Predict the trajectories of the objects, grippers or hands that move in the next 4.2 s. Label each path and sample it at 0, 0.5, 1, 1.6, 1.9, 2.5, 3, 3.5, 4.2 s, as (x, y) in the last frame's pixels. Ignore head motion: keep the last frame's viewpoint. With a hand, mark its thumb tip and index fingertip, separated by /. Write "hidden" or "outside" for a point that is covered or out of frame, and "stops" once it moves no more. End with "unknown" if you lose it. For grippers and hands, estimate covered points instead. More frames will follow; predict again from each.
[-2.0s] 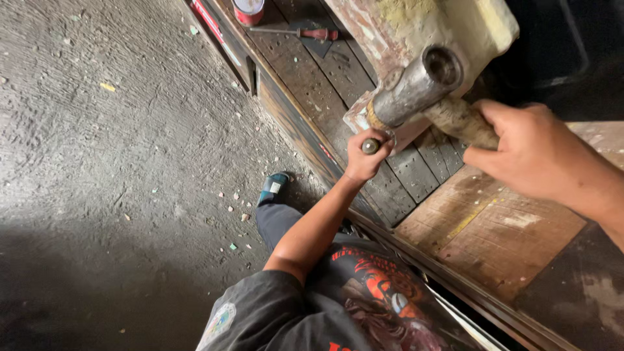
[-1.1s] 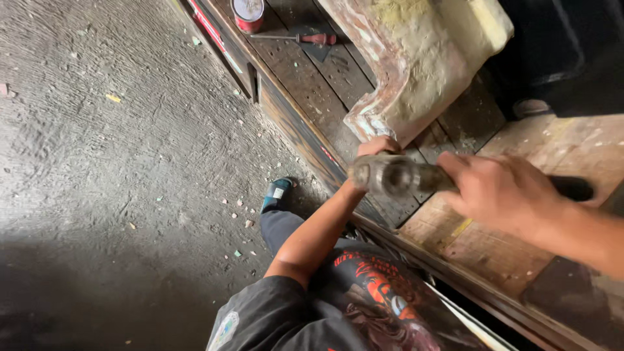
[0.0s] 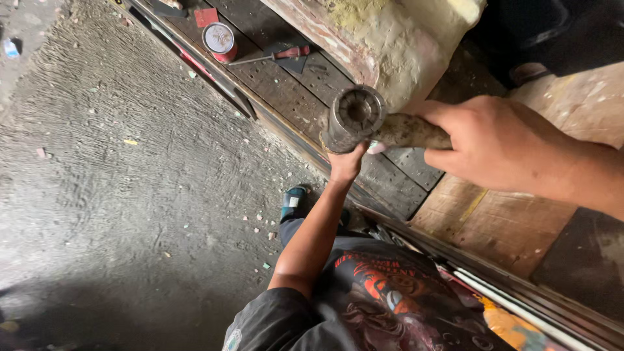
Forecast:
metal-headed hammer with wooden handle: (402, 131) (412, 136) (440, 240) (423, 256) (423, 249) (389, 248) (378, 251) (360, 233) (338, 219)
yellow and black screwdriver: hidden (289, 133) (272, 162) (253, 166) (231, 122) (276, 134) (326, 184) (328, 166) (332, 168)
left hand: (367, 139)/(356, 123) (311, 127)/(303, 131) (294, 162)/(287, 163) (276, 166)/(270, 166) (255, 122)/(248, 123) (285, 144)/(287, 134) (331, 200)/(334, 200) (325, 183)/(330, 183) (341, 181)/(339, 173)
right hand: (433, 152)/(412, 113) (401, 160)/(400, 141) (423, 248)/(428, 242) (401, 256)/(408, 255) (401, 244)/(406, 246) (368, 247)/(372, 251) (359, 251)/(363, 253) (347, 234)/(349, 236) (334, 218)/(344, 217)

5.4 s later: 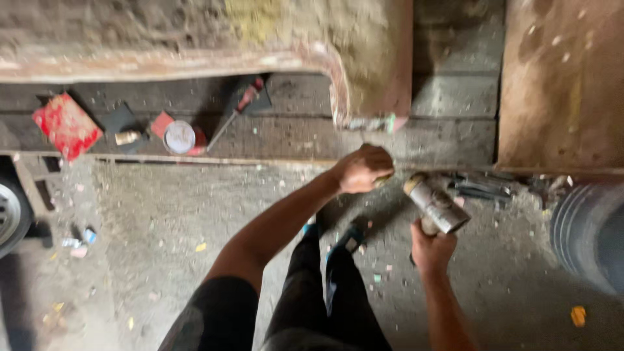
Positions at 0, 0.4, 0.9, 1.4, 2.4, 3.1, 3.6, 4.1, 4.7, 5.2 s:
metal-headed hammer with wooden handle: (433, 216) (440, 228) (475, 224) (491, 197) (512, 201) (454, 236) (456, 233) (454, 233) (452, 230) (453, 226)
yellow and black screwdriver: (378, 168) (391, 165) (343, 159) (356, 145) (361, 146) (356, 163) (352, 159) (356, 151) (355, 148) (367, 153)
left hand: (388, 175)/(388, 173) (409, 172)/(404, 172) (325, 148)/(323, 147) (354, 139)/(343, 135) (373, 146)/(358, 136) (353, 161)/(348, 152) (359, 162)/(347, 149) (362, 161)/(350, 149) (366, 152)/(349, 140) (385, 158)/(368, 143)
right hand: (417, 218)/(425, 217) (426, 231)/(432, 228) (455, 226)/(461, 226) (470, 205)/(477, 211) (495, 213)/(504, 226) (443, 243)/(452, 238) (443, 242)/(452, 242) (445, 242)/(454, 237) (440, 241)/(447, 238) (435, 235)/(444, 231)

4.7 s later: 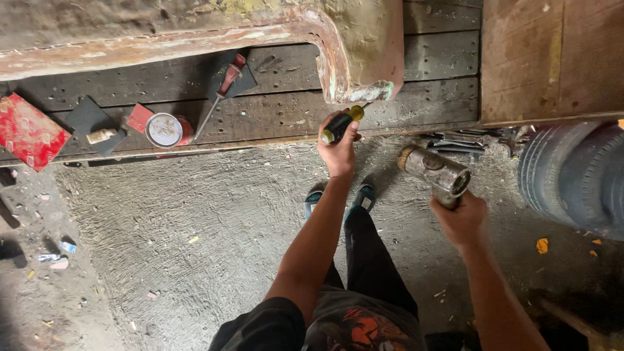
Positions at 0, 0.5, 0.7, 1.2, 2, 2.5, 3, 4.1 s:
metal-headed hammer with wooden handle: (443, 187) (444, 183) (441, 184) (433, 190) (425, 183) (366, 181) (378, 173) (388, 175)
yellow and black screwdriver: (345, 120) (358, 123) (355, 118) (345, 117) (347, 114) (351, 113) (344, 114) (345, 122)
left hand: (356, 122)/(337, 112) (375, 127)/(358, 113) (371, 122)/(353, 109) (358, 113)/(344, 107) (362, 111)/(349, 101) (366, 109)/(361, 95) (324, 120)/(342, 102) (356, 121)/(345, 107)
right hand: (432, 198)/(438, 195) (429, 194)/(436, 189) (421, 201)/(429, 192) (419, 210)/(424, 195) (411, 210)/(419, 199) (383, 205)/(383, 195) (393, 208)/(389, 185) (399, 209)/(398, 200)

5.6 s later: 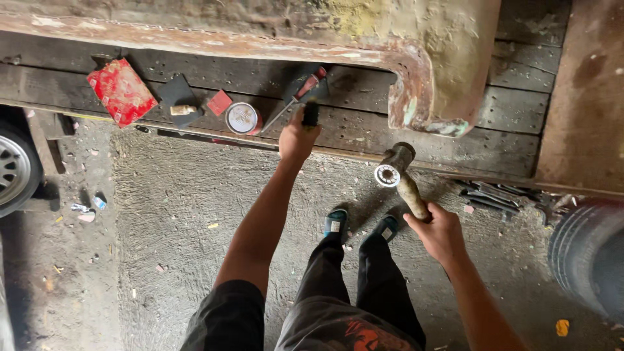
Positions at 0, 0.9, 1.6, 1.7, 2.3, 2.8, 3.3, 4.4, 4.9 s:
metal-headed hammer with wooden handle: (409, 191) (427, 200) (440, 226) (445, 228) (460, 231) (466, 236) (462, 232) (466, 237) (423, 213)
yellow and black screwdriver: (310, 114) (324, 95) (319, 102) stops
red-handled long screwdriver: (296, 97) (296, 97) (351, 147) (354, 145) (376, 150) (391, 151) (366, 166) (412, 161) (403, 159)
left hand: (320, 126)/(304, 105) (316, 88)/(310, 80) (358, 132)/(360, 142) (350, 131)/(362, 142) (387, 144)/(384, 145) (392, 141)/(388, 143) (377, 165)/(368, 162) (429, 163)/(419, 163) (426, 165)/(435, 159)
right hand: (406, 219)/(416, 219) (421, 230)/(427, 220) (433, 253)/(438, 244) (438, 258)/(443, 248) (451, 261)/(457, 251) (461, 267)/(468, 253) (455, 265)/(461, 253) (461, 264)/(467, 255) (425, 252)/(429, 241)

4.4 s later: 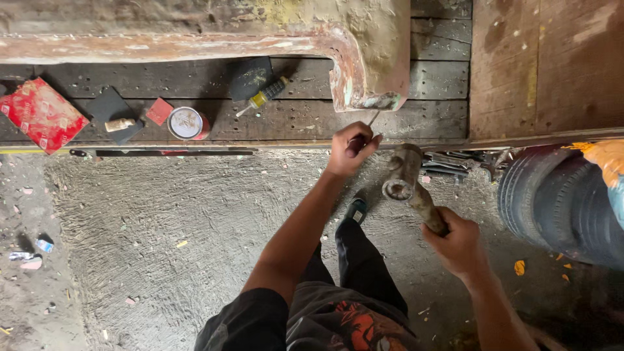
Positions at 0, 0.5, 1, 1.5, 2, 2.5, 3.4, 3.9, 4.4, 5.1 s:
metal-headed hammer with wooden handle: (421, 202) (380, 187) (394, 211) (386, 204) (352, 195) (357, 178) (404, 194) (438, 189) (469, 178) (427, 102)
red-handled long screwdriver: (361, 139) (352, 139) (345, 139) (337, 137) (348, 127) (341, 132) (327, 140) (312, 146) (307, 164) (246, 70)
left hand: (378, 140)/(369, 141) (375, 142)/(382, 135) (360, 135)/(354, 141) (349, 124)/(345, 133) (365, 124)/(359, 128) (377, 129)/(368, 135) (345, 133)/(337, 141) (328, 140)/(320, 148) (319, 150)/(319, 150) (263, 54)/(246, 56)
right hand: (421, 227)/(425, 218) (387, 222)/(389, 211) (402, 239)/(401, 228) (397, 237)/(398, 225) (361, 219)/(364, 201) (369, 214)/(373, 201) (415, 231)/(415, 221) (448, 223)/(447, 208) (462, 202)/(463, 197) (419, 129)/(421, 126)

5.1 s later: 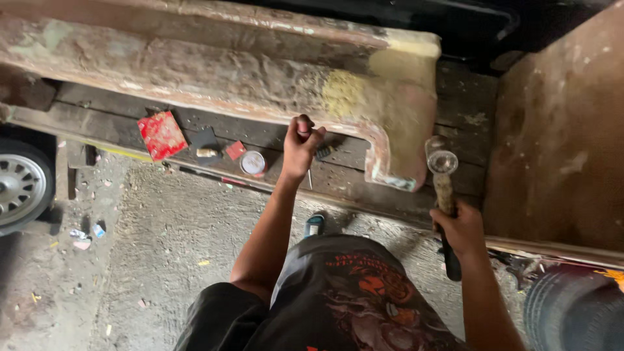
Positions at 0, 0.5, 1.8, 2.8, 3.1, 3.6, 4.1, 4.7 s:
metal-headed hammer with wooden handle: (444, 191) (412, 121) (415, 119) (478, 188) (466, 202) (471, 205) (478, 211) (472, 210)
red-handled long screwdriver: (306, 137) (300, 107) (297, 126) (370, 153) (379, 154) (383, 147) (379, 154) (365, 153)
left hand: (321, 129)/(309, 128) (319, 82)/(318, 91) (311, 79)/(312, 92) (387, 158)/(381, 157) (396, 161)/(386, 158) (388, 160)/(388, 144) (382, 150)/(390, 155) (360, 137)/(371, 156)
right hand: (433, 212)/(436, 210) (402, 144)/(404, 142) (403, 137)/(406, 133) (446, 213)/(456, 211) (438, 224)/(446, 220) (438, 230)/(447, 225) (445, 236)/(454, 232) (440, 236)/(450, 232)

